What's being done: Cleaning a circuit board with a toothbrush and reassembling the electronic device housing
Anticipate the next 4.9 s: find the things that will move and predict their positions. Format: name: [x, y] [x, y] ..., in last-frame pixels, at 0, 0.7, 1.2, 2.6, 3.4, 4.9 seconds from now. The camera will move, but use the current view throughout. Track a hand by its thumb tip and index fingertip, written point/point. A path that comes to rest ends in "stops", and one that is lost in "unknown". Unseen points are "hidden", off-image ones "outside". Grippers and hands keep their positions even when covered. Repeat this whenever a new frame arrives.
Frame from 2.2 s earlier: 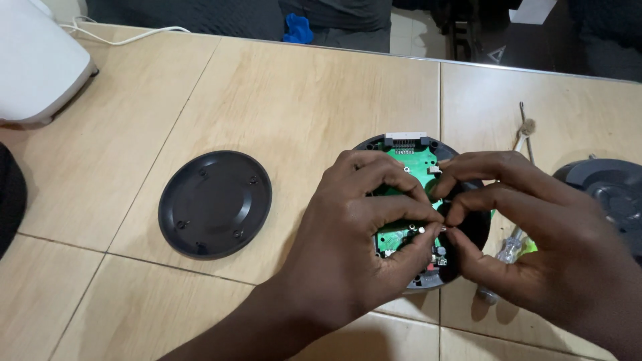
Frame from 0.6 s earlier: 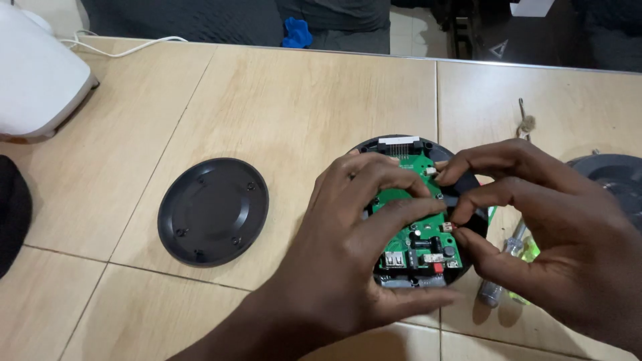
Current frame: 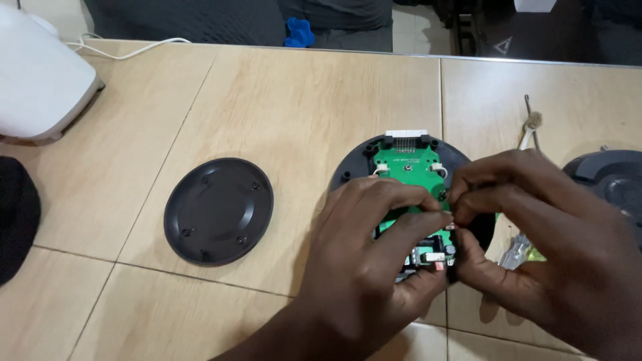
green circuit board: [409, 204] [414, 209] [410, 212] [426, 213] [431, 209] [436, 209]
black bowl-shaped device housing: [411, 211] [412, 212] [413, 215] [434, 221] [436, 220] [425, 228]
left hand: [443, 249]/[445, 217] [433, 251]/[449, 218] [443, 263]/[456, 228] [447, 297]/[407, 127] [450, 292]/[413, 120] [399, 186]/[400, 165]
right hand: [458, 230]/[459, 215] [476, 201]/[474, 193] [453, 185]/[450, 167] [495, 176]/[485, 168] [467, 190]/[463, 166] [450, 156]/[442, 128]

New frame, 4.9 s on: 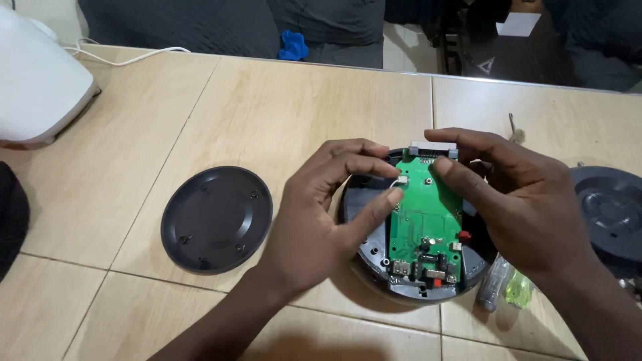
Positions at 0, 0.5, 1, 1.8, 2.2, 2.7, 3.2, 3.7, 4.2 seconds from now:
green circuit board: [427, 216] [425, 221] [423, 223] [426, 227] [445, 222] [446, 216] [478, 200] [481, 202] [388, 158]
black bowl-shaped device housing: [419, 227] [419, 227] [419, 227] [419, 227] [419, 227] [432, 233] [461, 225] [466, 224] [440, 240]
left hand: [394, 193]/[395, 175] [391, 188]/[389, 175] [390, 188]/[389, 179] [387, 197]/[387, 187] [386, 196]/[382, 192] [378, 180]/[382, 170] [465, 301]/[434, 201] [467, 270]/[442, 230] [316, 204]/[335, 172]
right hand: [439, 167]/[431, 141] [437, 171]/[423, 144] [401, 190]/[413, 146] [401, 185]/[418, 189] [415, 183]/[424, 172] [431, 175]/[433, 158] [462, 152]/[466, 117] [459, 150]/[460, 121] [438, 112]/[447, 109]

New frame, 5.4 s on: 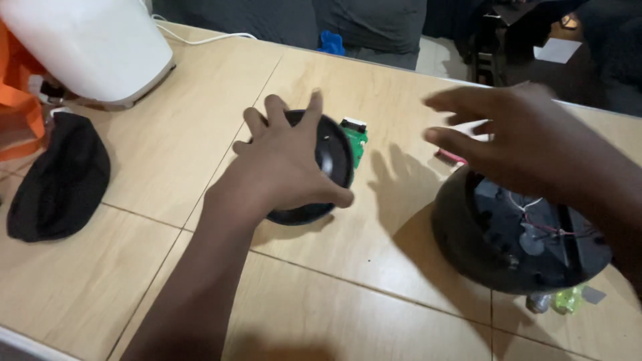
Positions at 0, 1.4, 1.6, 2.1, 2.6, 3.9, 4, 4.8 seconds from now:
round black base cover: [304, 166] [381, 160] [375, 153] [363, 144] [351, 136] [356, 154] [361, 155] [372, 134]
black bowl-shaped device housing: [522, 229] [535, 209] [517, 213] [489, 191] [482, 190] [457, 212] [460, 216] [451, 224]
left hand: [352, 204]/[319, 91] [378, 89]/[416, 133] [368, 78]/[416, 126] [346, 62]/[401, 109] [329, 46]/[396, 102] [350, 61]/[412, 111] [359, 63]/[416, 113] [312, 54]/[440, 71]
right hand: [429, 139]/[426, 109] [591, 255]/[524, 140] [617, 234]/[498, 167] [593, 179]/[534, 171] [585, 178]/[538, 158] [528, 232]/[518, 237] [533, 215]/[502, 244] [519, 208]/[500, 185]

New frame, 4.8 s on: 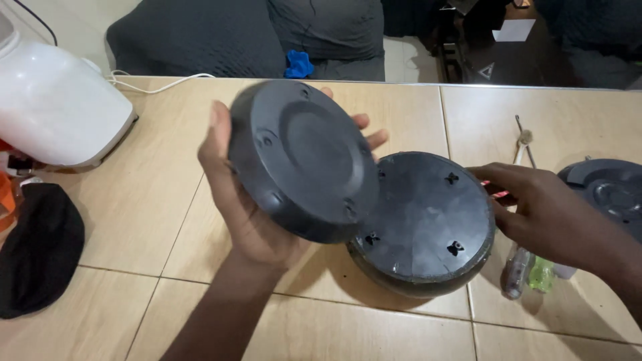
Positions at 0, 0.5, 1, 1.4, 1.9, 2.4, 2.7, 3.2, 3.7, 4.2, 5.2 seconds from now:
round black base cover: [306, 160] [360, 196] [396, 202] [428, 186] [440, 194] [426, 206] [423, 213] [425, 213] [419, 206] [423, 217] [454, 225]
black bowl-shaped device housing: [421, 223] [411, 238] [411, 238] [411, 238] [411, 238] [411, 238] [411, 238] [411, 238] [417, 223] [417, 227] [435, 238]
left hand: [207, 113]/[331, 105] [281, 147]/[380, 111] [330, 156]/[367, 111] [354, 149]/[373, 110] [377, 167]/[382, 153] [363, 152]/[365, 177] [368, 163]/[359, 178] [374, 186]/[365, 171] [393, 293]/[361, 148] [396, 274]/[358, 159] [391, 295]/[365, 172]
right hand: [478, 198]/[459, 178] [410, 306]/[447, 134] [416, 295]/[467, 122] [447, 265]/[457, 115] [482, 259]/[449, 134] [469, 269]/[440, 147] [469, 285]/[440, 153] [468, 272]/[432, 148] [456, 267]/[423, 154] [463, 299]/[435, 148] [493, 190]/[465, 155]

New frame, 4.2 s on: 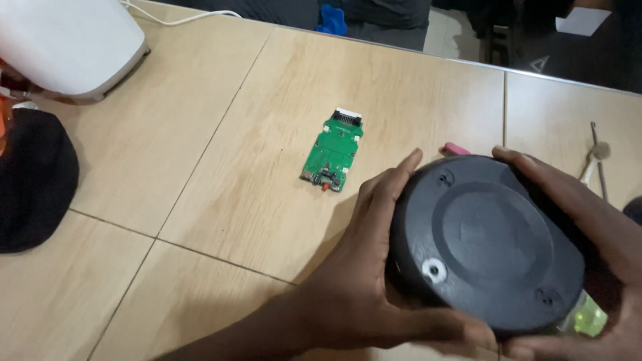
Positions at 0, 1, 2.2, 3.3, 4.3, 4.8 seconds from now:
round black base cover: [488, 243] [512, 251] [488, 247] [492, 243] [512, 260] [557, 228]
black bowl-shaped device housing: [476, 253] [482, 260] [479, 259] [489, 259] [501, 266] [481, 272]
left hand: [466, 334]/[412, 149] [437, 340]/[418, 168] outside/[426, 168] [457, 331]/[418, 174] outside/[415, 177] outside/[415, 179]
right hand: [511, 345]/[515, 152] [556, 211]/[530, 163] [539, 360]/[522, 173] [544, 359]/[544, 170] [513, 357]/[568, 154] [559, 329]/[610, 143]

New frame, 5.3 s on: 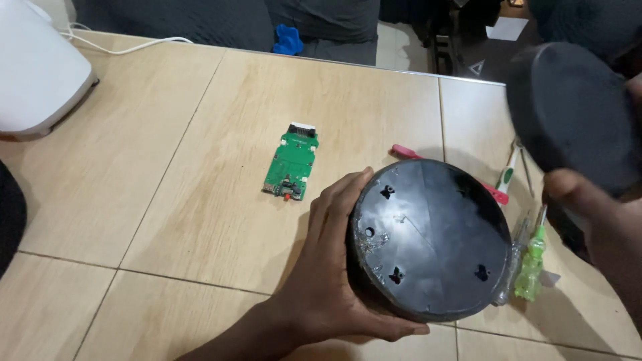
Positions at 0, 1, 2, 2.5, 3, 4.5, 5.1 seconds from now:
round black base cover: [574, 122] [451, 218] [482, 258] [476, 254] [466, 258] [424, 231] [409, 217]
black bowl-shaped device housing: [430, 241] [424, 235] [462, 256] [459, 250] [454, 256] [407, 219] [399, 207]
left hand: [418, 332]/[369, 174] [411, 333]/[368, 175] [417, 333]/[376, 189] [409, 344]/[372, 192] [368, 316]/[361, 185] [405, 317]/[374, 186] [403, 297]/[364, 163]
right hand: [551, 174]/[633, 90] [440, 305]/[491, 152] [531, 174]/[534, 195] [533, 164]/[559, 197] [519, 171]/[534, 203] [416, 305]/[461, 145] [413, 300]/[458, 158]

